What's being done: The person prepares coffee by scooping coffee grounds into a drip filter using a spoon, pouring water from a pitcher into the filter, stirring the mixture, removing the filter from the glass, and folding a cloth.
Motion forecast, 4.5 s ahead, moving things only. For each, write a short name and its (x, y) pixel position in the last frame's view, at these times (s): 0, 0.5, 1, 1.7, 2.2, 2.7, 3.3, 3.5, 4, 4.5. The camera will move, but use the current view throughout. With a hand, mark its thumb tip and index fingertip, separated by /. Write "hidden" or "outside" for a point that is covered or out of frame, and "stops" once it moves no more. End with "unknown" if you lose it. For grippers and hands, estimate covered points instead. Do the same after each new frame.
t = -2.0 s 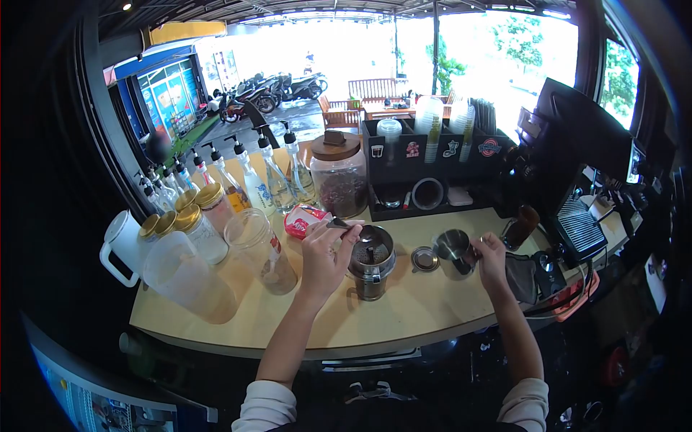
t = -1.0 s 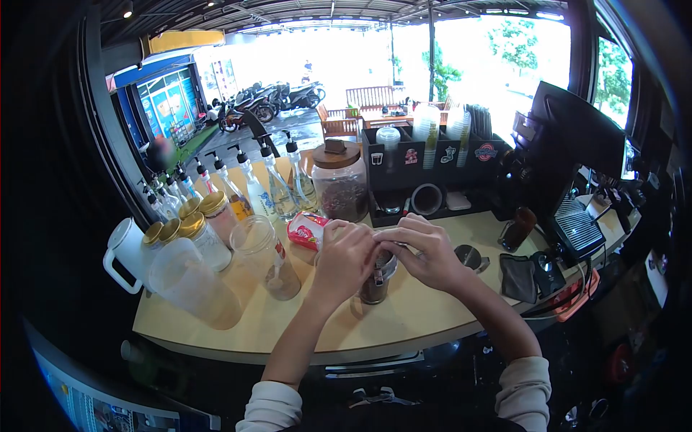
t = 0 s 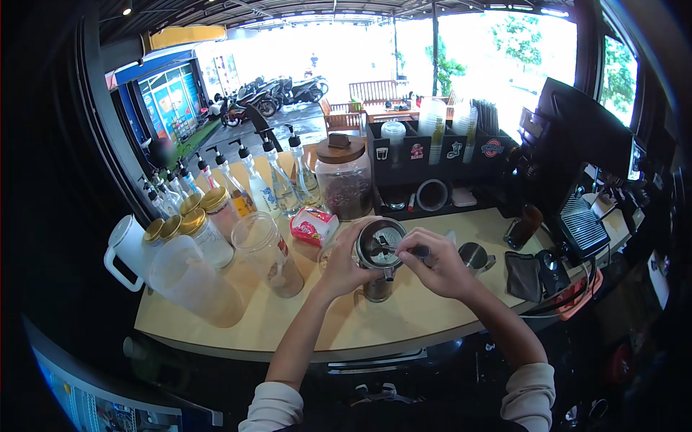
steel drip coffee filter: (381, 246) (376, 241) (370, 236) (371, 237) (374, 243) stops
steel pitcher: (471, 258) (471, 258) (471, 258) (471, 258) (471, 258) (469, 264) (463, 239) (443, 223) (397, 207) (382, 207)
metal spoon: (390, 249) (397, 244) (394, 233) (435, 273) (433, 284) stops
left hand: (386, 272)/(376, 220) (376, 268)/(375, 215) (373, 265)/(367, 211) (378, 256)/(360, 215) (381, 263)/(360, 221) (384, 272)/(365, 225) stops
right hand: (405, 251)/(401, 247) (408, 240)/(403, 237) (415, 225)/(409, 225) (440, 292)/(434, 282) (441, 302)/(434, 291) (491, 263)/(490, 262) (488, 231)/(489, 237) (471, 209)/(478, 214) (423, 192)/(438, 193) (406, 191)/(422, 188)

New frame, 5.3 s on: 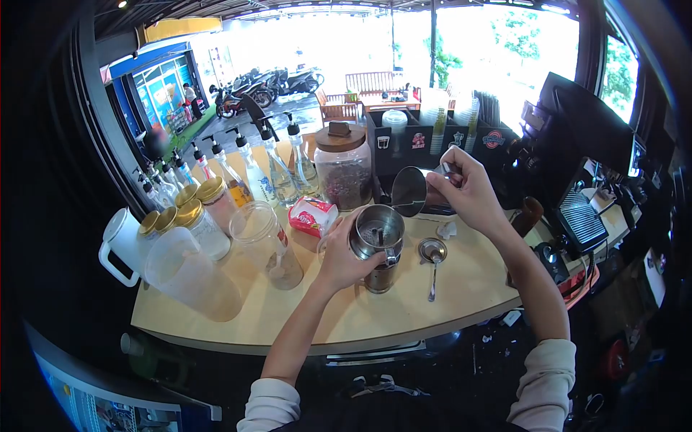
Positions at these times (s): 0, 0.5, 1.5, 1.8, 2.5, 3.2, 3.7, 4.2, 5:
steel drip coffee filter: (378, 232) (378, 226) (372, 211) (372, 217) (379, 225) (375, 227) (370, 224) (373, 219) (386, 223)
steel pitcher: (418, 191) (444, 199) (481, 246) (479, 244) (432, 199) (423, 197) (428, 190) (475, 230) (489, 251)
left hand: (382, 256)/(366, 208) (382, 250)/(368, 201) (377, 234)/(358, 187) (377, 239)/(360, 195) (385, 249)/(370, 201) (382, 251)/(366, 202) (383, 247)/(361, 201) (381, 240)/(361, 197) (394, 241)/(368, 199)
right hand: (428, 176)/(444, 177) (460, 182)/(471, 188) (498, 233)/(506, 239) (497, 231)/(504, 235) (444, 183)/(459, 183) (430, 182)/(444, 179) (439, 171)/(453, 174) (496, 216)/(503, 222) (508, 244)/(511, 251)

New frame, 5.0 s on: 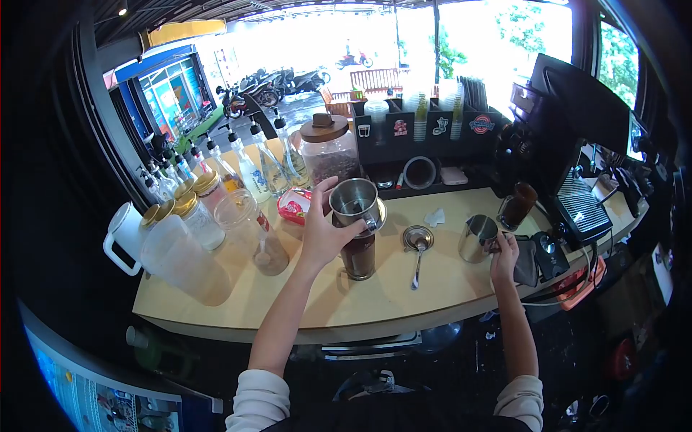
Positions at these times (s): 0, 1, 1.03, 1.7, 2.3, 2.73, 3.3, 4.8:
steel drip coffee filter: (356, 205) (420, 226) stops
steel pitcher: (478, 239) (478, 238) (478, 238) (463, 235) stops
glass mug of coffee: (359, 257) (359, 257) (359, 257) (359, 257) (359, 257) (355, 250) (354, 250) (442, 268)
left hand: (364, 223)/(338, 182) (429, 236)/(407, 209) (429, 236)/(407, 209) (431, 261)/(405, 225) (317, 234)/(321, 229) (332, 228)/(335, 239) (332, 231)/(334, 244) (416, 244)/(418, 259)
right hand: (498, 231)/(501, 238) (499, 237)/(495, 246) (499, 237)/(495, 246) (482, 239)/(481, 232) (442, 250)/(455, 232) (398, 274)/(402, 256) (397, 282)/(400, 267) (501, 263)/(515, 245)

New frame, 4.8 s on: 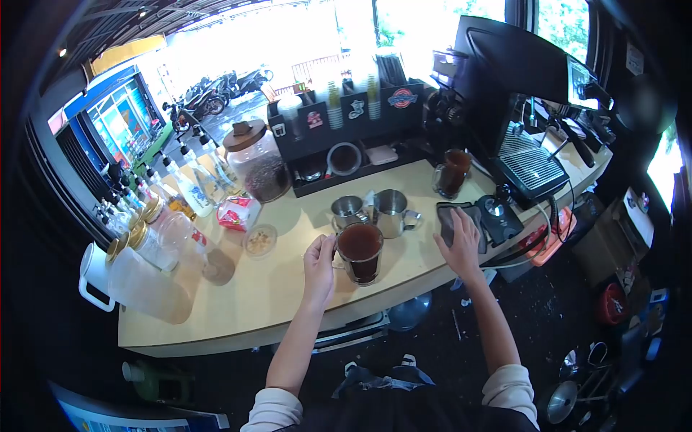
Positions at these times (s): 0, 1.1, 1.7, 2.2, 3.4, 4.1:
glass mug of coffee: (360, 254) (471, 210) (460, 207) stops
dark grey cloth: (460, 226) (488, 272) (479, 275) (477, 277) (530, 351) (588, 401)
left hand: (331, 234)/(335, 249) (451, 193)/(455, 204) (441, 189)/(443, 203) (441, 187)/(443, 196) (540, 343)/(538, 335) (606, 399)/(613, 398)
right hand: (438, 236)/(451, 215) (510, 267)/(511, 263) (502, 274)/(503, 270) (502, 277)/(503, 272) (542, 367)/(545, 360) (597, 404)/(604, 398)

